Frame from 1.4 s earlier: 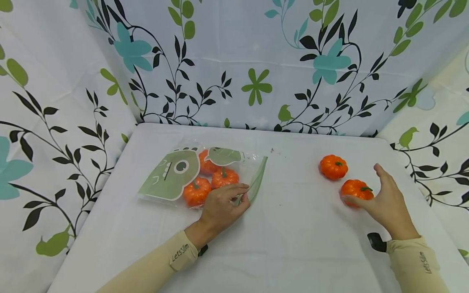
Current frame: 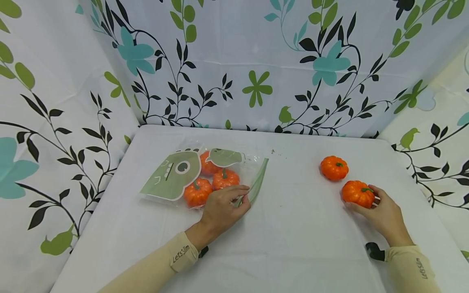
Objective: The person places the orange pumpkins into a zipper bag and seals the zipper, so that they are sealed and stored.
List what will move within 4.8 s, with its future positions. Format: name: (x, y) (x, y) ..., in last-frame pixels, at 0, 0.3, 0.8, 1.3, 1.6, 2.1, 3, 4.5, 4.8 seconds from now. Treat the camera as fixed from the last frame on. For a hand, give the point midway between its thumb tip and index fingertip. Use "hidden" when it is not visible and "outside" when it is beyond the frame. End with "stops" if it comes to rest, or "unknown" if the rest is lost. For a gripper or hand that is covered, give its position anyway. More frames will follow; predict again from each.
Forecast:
small orange pumpkin: (358, 195) (355, 194) (339, 191) (311, 188) (296, 188) (270, 190) (250, 192) (239, 188) (233, 189)
right hand: (355, 194) (351, 193) (336, 190) (309, 187) (294, 188) (266, 191) (243, 194) (250, 194) (246, 196)

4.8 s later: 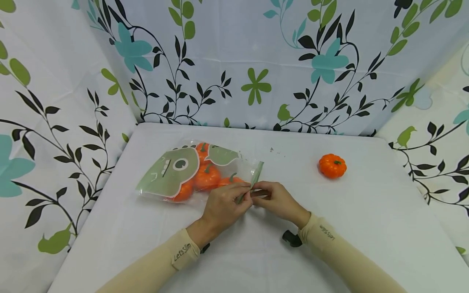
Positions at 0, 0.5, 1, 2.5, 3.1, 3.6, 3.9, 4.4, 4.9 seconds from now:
small orange pumpkin: (232, 187) (221, 192) stops
small orange pumpkin: (332, 166) (332, 166) (332, 166) (332, 166) (330, 167) (330, 167) (330, 167) (326, 166) (307, 170)
right hand: (245, 194) (239, 200) (252, 194) (330, 160) (331, 166) (330, 167) (329, 167) (324, 166) (306, 170)

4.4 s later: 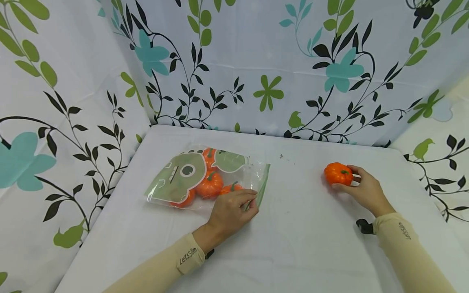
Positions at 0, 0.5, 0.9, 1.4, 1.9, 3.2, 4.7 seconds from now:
small orange pumpkin: (339, 175) (319, 178) (291, 185) (269, 189) (258, 184) (248, 176) (233, 171)
right hand: (336, 174) (317, 178) (290, 186) (268, 189) (256, 186) (255, 180) (247, 181)

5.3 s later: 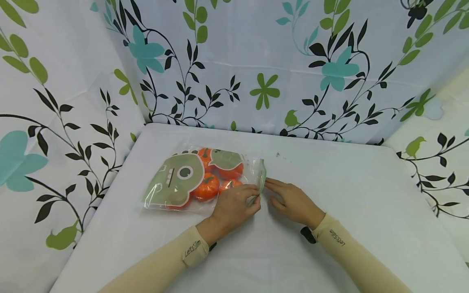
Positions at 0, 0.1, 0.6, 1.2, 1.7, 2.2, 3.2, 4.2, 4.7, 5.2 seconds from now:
clear zipper bag with green dinosaur print: (204, 179) (205, 180) (207, 180) (207, 181) (206, 181) (207, 182) (205, 182) (202, 187) (201, 191) (202, 192)
left hand: (255, 195) (257, 195) (260, 198) (250, 203) (249, 214) (250, 213) (251, 213) (250, 219) stops
right hand: (262, 189) (266, 189) (270, 191) (261, 202) (257, 211) (253, 211) (251, 207) (253, 195) (253, 184) (255, 173)

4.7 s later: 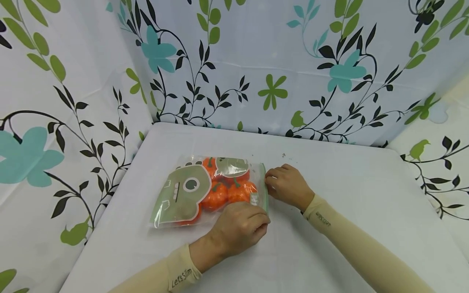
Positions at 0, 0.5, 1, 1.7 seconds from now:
clear zipper bag with green dinosaur print: (212, 190) (212, 191) (217, 189) (225, 188)
left hand: (263, 219) (263, 219) (265, 222) (272, 238)
right hand: (262, 184) (263, 173) (270, 169) (278, 166)

